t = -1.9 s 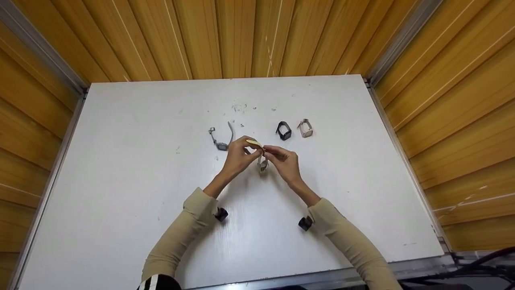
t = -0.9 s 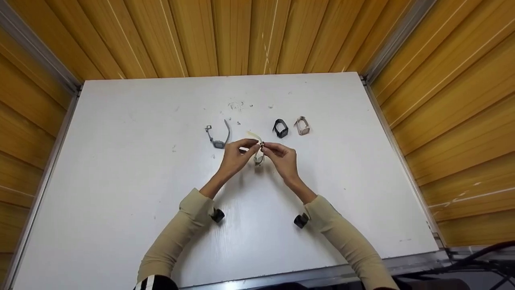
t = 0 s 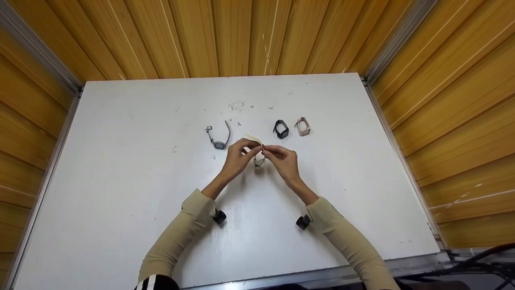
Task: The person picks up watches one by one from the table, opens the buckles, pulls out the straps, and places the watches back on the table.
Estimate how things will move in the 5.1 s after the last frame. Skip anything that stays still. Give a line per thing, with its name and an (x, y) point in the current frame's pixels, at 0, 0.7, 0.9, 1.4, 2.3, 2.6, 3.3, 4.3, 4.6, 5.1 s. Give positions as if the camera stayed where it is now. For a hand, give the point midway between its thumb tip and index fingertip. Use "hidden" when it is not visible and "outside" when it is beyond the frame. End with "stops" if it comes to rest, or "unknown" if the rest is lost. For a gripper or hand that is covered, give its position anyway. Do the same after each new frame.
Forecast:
cream yellow watch: (259, 160) (258, 160) (258, 161) (257, 161) (256, 163) (257, 160) (255, 162) (257, 161) (256, 156) (258, 138)
left hand: (265, 149) (265, 148) (265, 148) (265, 148) (265, 148) (266, 149) (265, 147) (256, 139) (245, 131) (247, 121)
right hand: (268, 152) (268, 153) (268, 153) (268, 155) (267, 155) (268, 150) (267, 155) (267, 154) (270, 147) (272, 127)

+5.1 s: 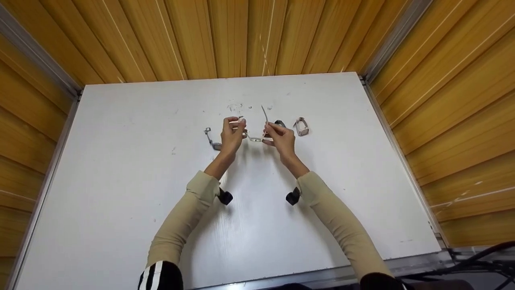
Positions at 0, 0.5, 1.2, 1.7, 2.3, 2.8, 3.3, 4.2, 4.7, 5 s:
cream yellow watch: (255, 139) (251, 138) (249, 142) (251, 150) (251, 145) stops
black watch: (280, 124) (280, 124) (280, 124) (279, 128) (278, 133) (277, 133) (270, 136) (260, 152) (258, 149) (260, 145)
left hand: (246, 122) (245, 125) (247, 132) (256, 127) (281, 141) (279, 138) (273, 136) (264, 149) (262, 147) (264, 144)
right hand: (270, 127) (265, 128) (265, 131) (278, 123) (288, 132) (288, 132) (281, 132) (271, 142) stops

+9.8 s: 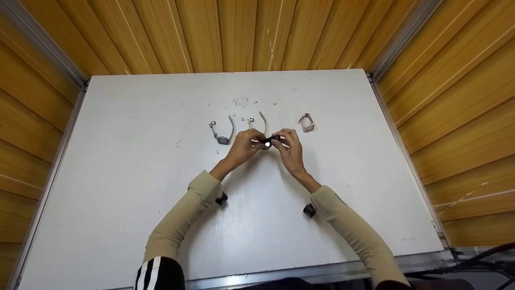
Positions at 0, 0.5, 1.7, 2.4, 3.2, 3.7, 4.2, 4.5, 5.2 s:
left hand: (271, 146) (271, 147) (272, 141) (275, 134) (272, 135) (271, 135) (274, 136) (273, 137) (270, 131)

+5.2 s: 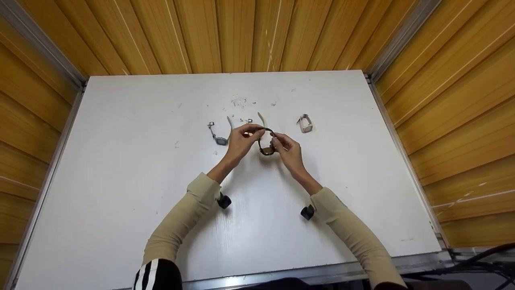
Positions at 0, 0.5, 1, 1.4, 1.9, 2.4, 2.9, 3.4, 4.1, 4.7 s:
black watch: (267, 150) (268, 148) (271, 147) (279, 139) (285, 132) (287, 137) (286, 136) (287, 135) (277, 128) (277, 128)
left hand: (268, 132) (262, 128) (266, 132) (270, 129) (281, 122) (281, 129) (283, 136) (284, 137) (308, 126) (314, 131)
right hand: (277, 139) (282, 137) (288, 135) (299, 124) (301, 119) (300, 128) (297, 131) (301, 132) (324, 120) (318, 126)

